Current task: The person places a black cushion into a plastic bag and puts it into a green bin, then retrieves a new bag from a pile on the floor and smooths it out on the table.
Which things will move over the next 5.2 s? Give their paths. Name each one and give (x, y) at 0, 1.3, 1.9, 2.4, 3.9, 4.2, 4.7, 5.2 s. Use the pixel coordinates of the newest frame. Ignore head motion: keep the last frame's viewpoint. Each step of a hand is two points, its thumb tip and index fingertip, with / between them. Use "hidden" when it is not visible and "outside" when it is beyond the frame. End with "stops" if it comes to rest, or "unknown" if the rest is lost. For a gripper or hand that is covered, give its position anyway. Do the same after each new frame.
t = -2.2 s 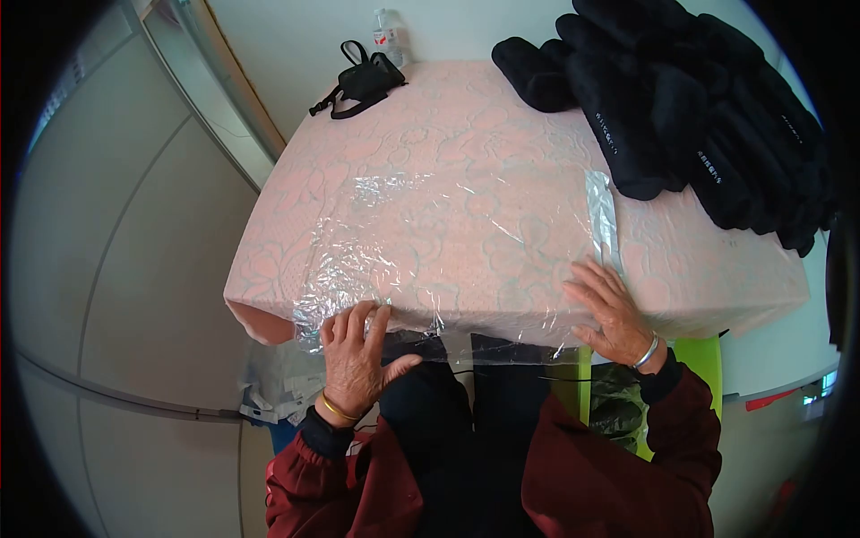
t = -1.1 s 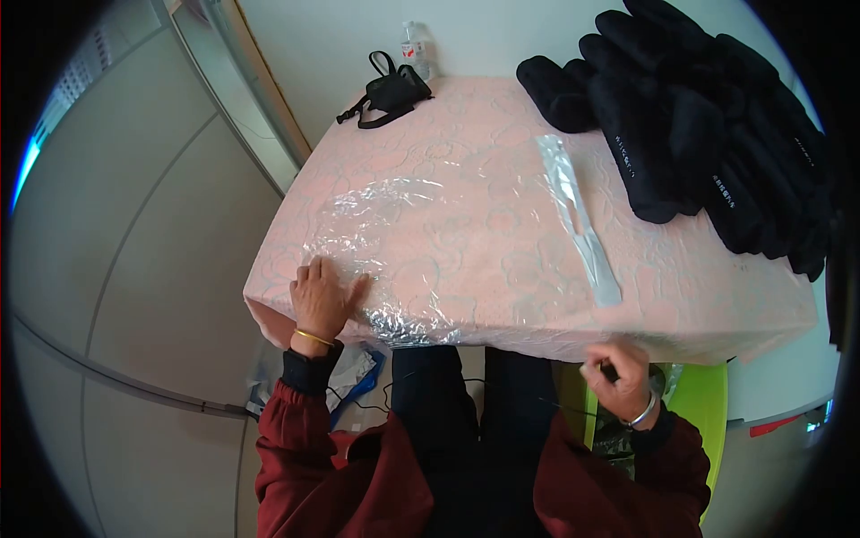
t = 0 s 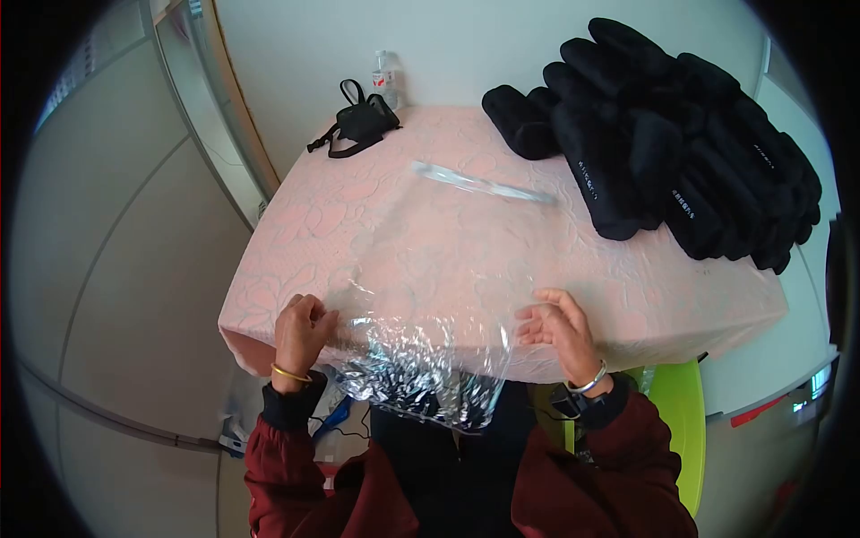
clear plastic bag with white handle strip: (450, 289) (446, 274) (440, 265) (446, 268) (449, 273) (453, 275) (459, 299) (456, 291)
left hand: (333, 317)/(320, 305) (345, 329)/(336, 317) (472, 355)/(447, 299) (395, 353)/(361, 302) (421, 335)/(395, 282) (401, 332)/(371, 284) (439, 371)/(410, 311) (412, 339)/(381, 287)
right hand: (545, 304)/(534, 293) (556, 334)/(559, 318) (493, 367)/(504, 296) (517, 375)/(539, 303) (508, 372)/(516, 304) (512, 373)/(532, 304) (510, 367)/(523, 305) (516, 367)/(532, 297)

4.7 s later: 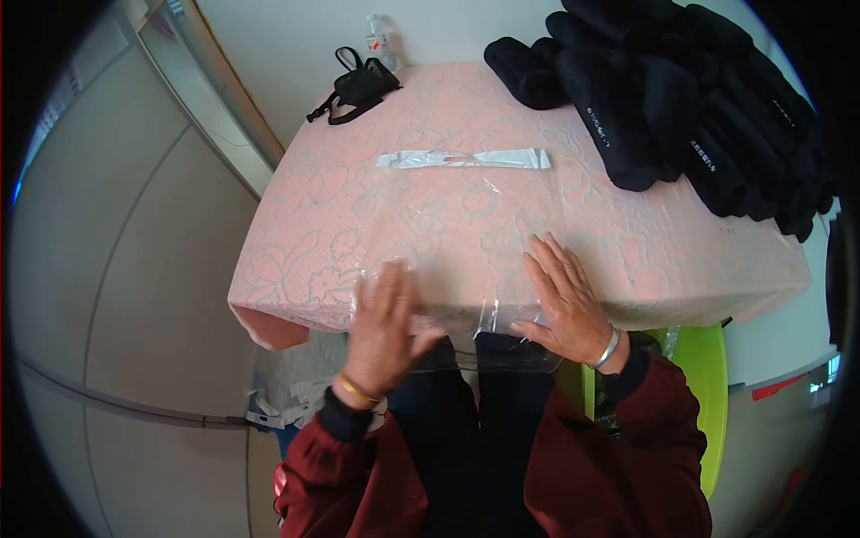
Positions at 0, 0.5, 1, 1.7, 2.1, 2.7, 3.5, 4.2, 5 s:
clear plastic bag with white handle strip: (461, 256) (460, 248) (463, 257) (462, 265) (467, 274) (479, 270) (452, 263) (469, 254) (516, 183)
left hand: (443, 333)/(409, 270) (416, 300)/(382, 248) (355, 320)/(336, 290) (372, 331)/(379, 336) (357, 324)/(367, 325) (384, 354)/(393, 361) (357, 343)/(365, 347) (392, 361)/(366, 309) (435, 360)/(417, 309)
right hand: (519, 327)/(531, 259) (527, 328)/(542, 252) (569, 303)/(584, 256) (563, 327)/(556, 330) (570, 322)/(562, 330) (571, 329)/(562, 339) (518, 408)/(531, 363) (601, 289)/(576, 265) (627, 275)/(603, 248)

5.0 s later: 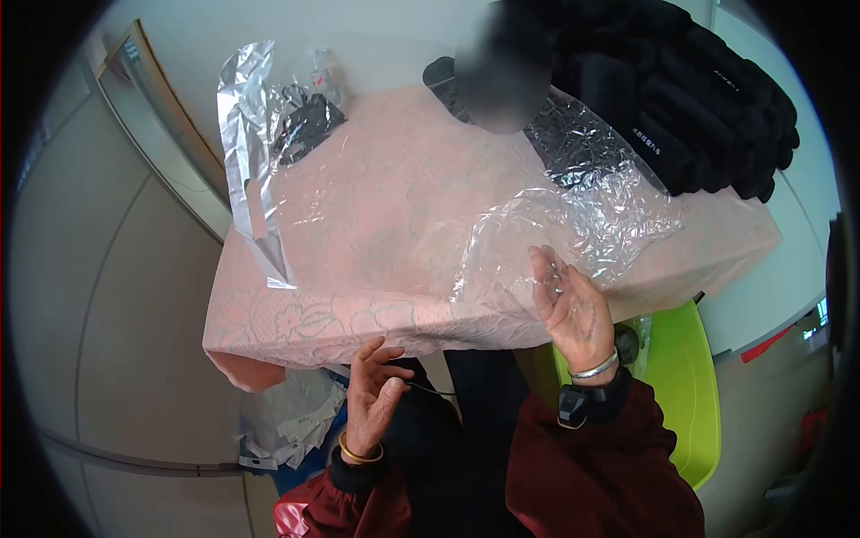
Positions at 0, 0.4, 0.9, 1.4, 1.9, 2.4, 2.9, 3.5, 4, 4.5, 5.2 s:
clear plastic bag with white handle strip: (450, 202) (459, 196) (424, 237) (410, 269) (397, 266) (405, 269) (433, 266) (443, 254) (417, 248) (392, 260) (389, 262)
left hand: (397, 379)/(374, 334) (422, 379)/(397, 323) (379, 333)/(366, 293) (345, 308)/(327, 275) (318, 302)/(307, 276) (329, 321)/(319, 293) (333, 348)/(310, 321) (327, 325)/(311, 299) (372, 389)/(351, 340) (327, 384)/(306, 346) (275, 346)/(276, 337)
right hand: (572, 271)/(544, 250) (570, 292)/(539, 263) (510, 333)/(474, 322) (474, 407)/(460, 400) (505, 318)/(497, 296) (488, 330)/(482, 274) (482, 328)/(488, 268) (509, 363)/(489, 302) (483, 322)/(476, 304) (466, 305)/(447, 260) (516, 293)/(511, 266)

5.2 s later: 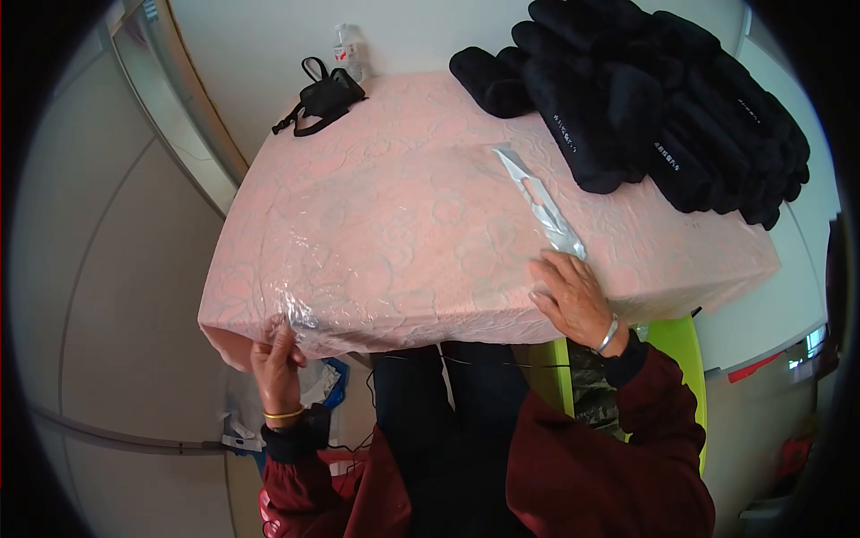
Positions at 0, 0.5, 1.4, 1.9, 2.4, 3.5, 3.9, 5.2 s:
clear plastic bag with white handle strip: (417, 245) (408, 252) (409, 245) (408, 258) (429, 247) (434, 241) (447, 268) (461, 278)
left hand: (281, 326)/(283, 316) (356, 326)/(347, 289) (313, 332)/(298, 279) (393, 306)/(398, 271) (302, 303)/(304, 276) (347, 297)/(317, 255) (351, 326)/(321, 273) (478, 263)/(457, 192)
right hand: (542, 290)/(540, 262) (521, 292)/(519, 249) (521, 316)/(503, 260) (522, 303)/(496, 273) (538, 316)/(525, 273) (545, 316)/(544, 259) (584, 320)/(586, 266) (532, 239)/(527, 194)

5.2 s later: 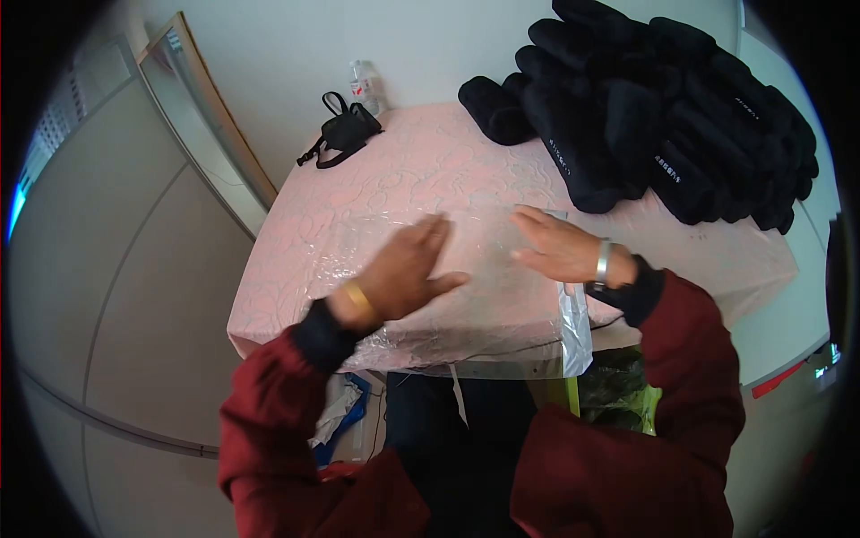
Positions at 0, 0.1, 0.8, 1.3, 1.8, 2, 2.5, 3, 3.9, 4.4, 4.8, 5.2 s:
clear plastic bag with white handle strip: (450, 296) (447, 291) (443, 282) (435, 285) (432, 287) (431, 299) (347, 235) (374, 251) (416, 237) (418, 238) (433, 238) (433, 233)
left hand: (462, 283)/(445, 220) (506, 283)/(489, 224) (376, 244)/(345, 222) (435, 309)/(425, 257) (322, 274)/(299, 255) (322, 275)/(314, 271) (286, 297)/(288, 299) (383, 340)/(384, 337) (404, 326)/(400, 295) (399, 309)/(374, 274) (399, 312)/(374, 277) (415, 332)/(409, 298)
right hand: (515, 260)/(514, 218) (495, 256)/(498, 210) (501, 267)/(510, 221) (507, 346)/(495, 275) (553, 298)/(552, 263) (554, 315)/(553, 298) (497, 357)/(493, 343) (436, 370)/(427, 321) (442, 345)/(450, 294) (465, 319)/(481, 267) (465, 326)/(481, 276) (554, 232)/(560, 199)

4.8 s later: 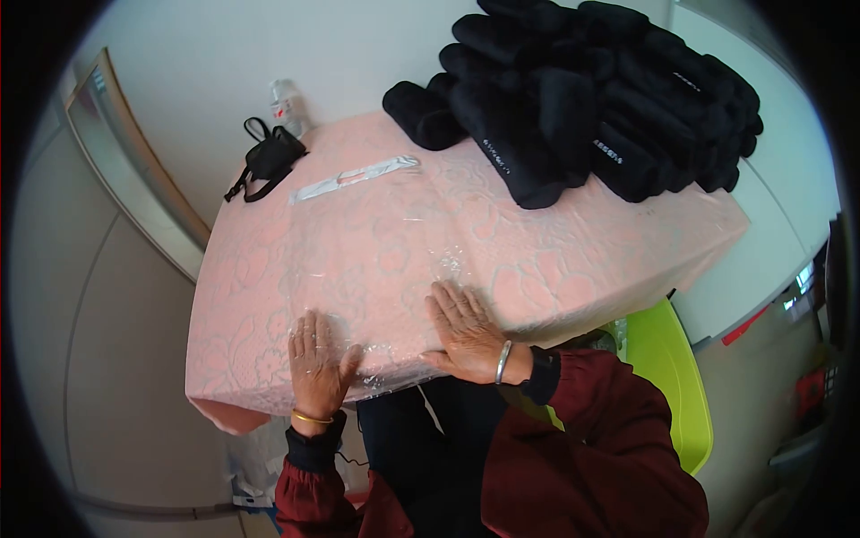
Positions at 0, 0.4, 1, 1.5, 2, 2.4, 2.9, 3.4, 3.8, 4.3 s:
clear plastic bag with white handle strip: (376, 269) (376, 265) (373, 249) (373, 249) (373, 249) (373, 249) (373, 249) (373, 249) (373, 249) (397, 305)
black cushion with white lettering: (508, 148) (508, 148) (510, 143) (517, 195) (395, 254) (429, 325) (441, 318) (435, 327) (256, 316) (288, 357)
left hand: (354, 349)/(321, 317) (377, 370)/(362, 334) (383, 381)/(367, 345) (380, 394)/(366, 364) (386, 386)/(350, 328) (330, 395)/(321, 324) (388, 410)/(371, 316) (382, 412)/(336, 328) (247, 433)/(223, 383) (265, 496)/(231, 423)
right hand: (426, 352)/(433, 297) (503, 241)/(505, 205) (531, 183)/(556, 165) (550, 232)/(538, 230) (430, 407)/(422, 383) (461, 336)/(463, 257) (467, 348)/(453, 261) (503, 280)/(497, 232) (464, 336)/(455, 299) (448, 323)/(446, 314)

